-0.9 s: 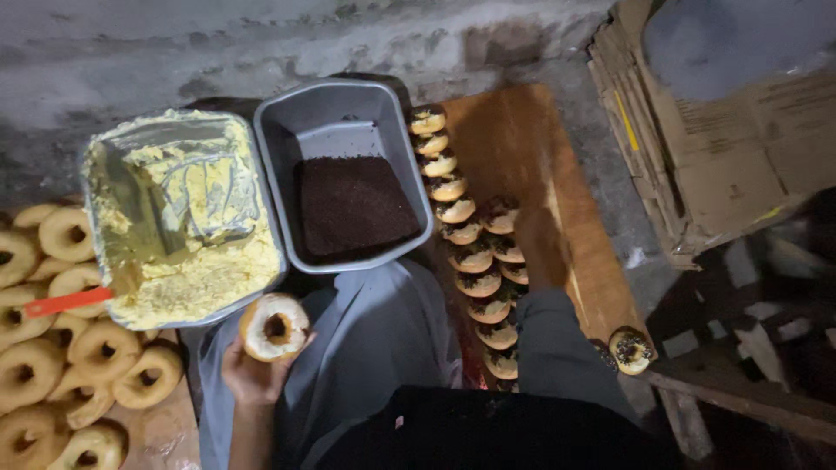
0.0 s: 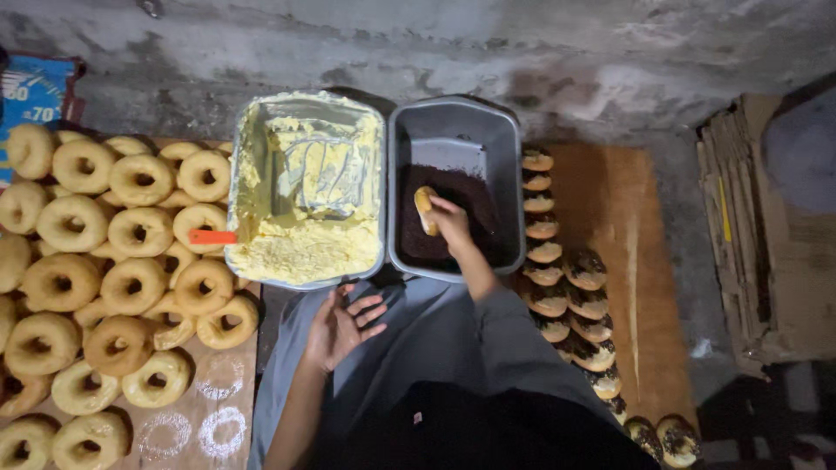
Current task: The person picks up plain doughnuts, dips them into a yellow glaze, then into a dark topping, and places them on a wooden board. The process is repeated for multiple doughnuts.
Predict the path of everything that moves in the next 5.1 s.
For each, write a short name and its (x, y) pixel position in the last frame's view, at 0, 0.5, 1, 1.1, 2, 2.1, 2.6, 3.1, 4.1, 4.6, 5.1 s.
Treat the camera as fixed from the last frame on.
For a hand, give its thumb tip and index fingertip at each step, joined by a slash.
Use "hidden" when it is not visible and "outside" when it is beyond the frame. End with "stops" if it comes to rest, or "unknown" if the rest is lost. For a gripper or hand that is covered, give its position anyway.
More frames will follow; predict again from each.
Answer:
doughnut being decorated: (426, 209) (539, 246) (592, 247) (574, 240) stops
golden ring doughnut: (23, 444) hidden hidden hidden hidden hidden hidden hidden (269, 246) (269, 259) (268, 312)
pale ring doughnut: (90, 443) (90, 443) (90, 443) (90, 443) outside outside (105, 426) (209, 384) (261, 307) (274, 308) (309, 319)
left hand: (329, 294)/(350, 287) (321, 296)/(345, 290) (267, 346)/(296, 331) (204, 392)/(229, 373) (48, 410)/(46, 439) (63, 404)/(57, 427) (227, 376)/(217, 376) (255, 404)/(241, 393) (212, 314)/(250, 287) (237, 316)/(262, 291) (276, 307)/(297, 287)
right hand: (425, 215)/(426, 200) (570, 248)/(557, 238) (606, 250)/(605, 247) (601, 251)/(606, 247) (558, 300)/(573, 294) (569, 314)/(586, 308) (580, 272)/(610, 251) (570, 254)/(607, 217) (283, 254)/(277, 239) (286, 260)/(277, 246) (299, 323)/(288, 295)

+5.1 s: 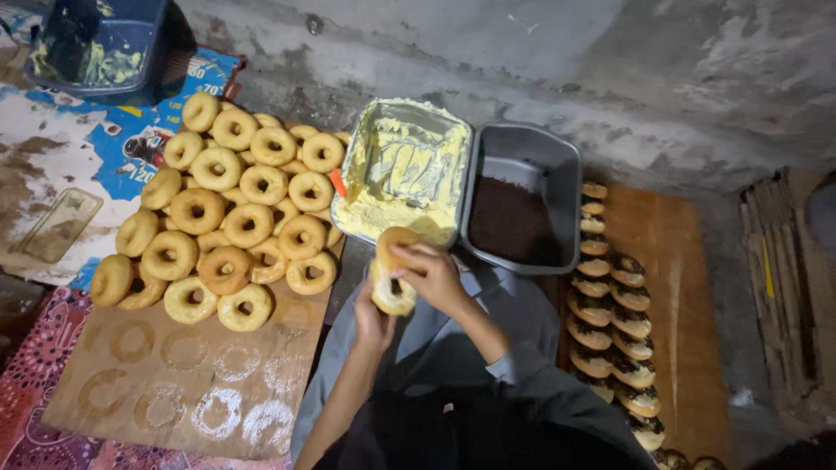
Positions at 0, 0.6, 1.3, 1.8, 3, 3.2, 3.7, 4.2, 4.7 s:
golden ring doughnut: (398, 249) (432, 260) (494, 236) (517, 238) (649, 250) stops
pale ring doughnut: (393, 289) (408, 295) (414, 290) (419, 308) (482, 321) (527, 240) (523, 235) (659, 246) (643, 235)
left hand: (366, 274)/(385, 261) (382, 280)/(403, 267) (386, 279)/(410, 273) (393, 296)/(415, 293) (463, 289)/(477, 291) (433, 276)/(452, 278) (420, 273)/(440, 273) (420, 273)/(443, 273) (259, 332)/(278, 331)
right hand: (393, 284)/(390, 257) (414, 295)/(415, 264) (491, 255)/(488, 226) (521, 246)/(518, 238) (519, 296)/(499, 287) (537, 236)/(528, 226) (527, 237)/(519, 227) (679, 246)/(681, 242) (649, 224)/(657, 218)

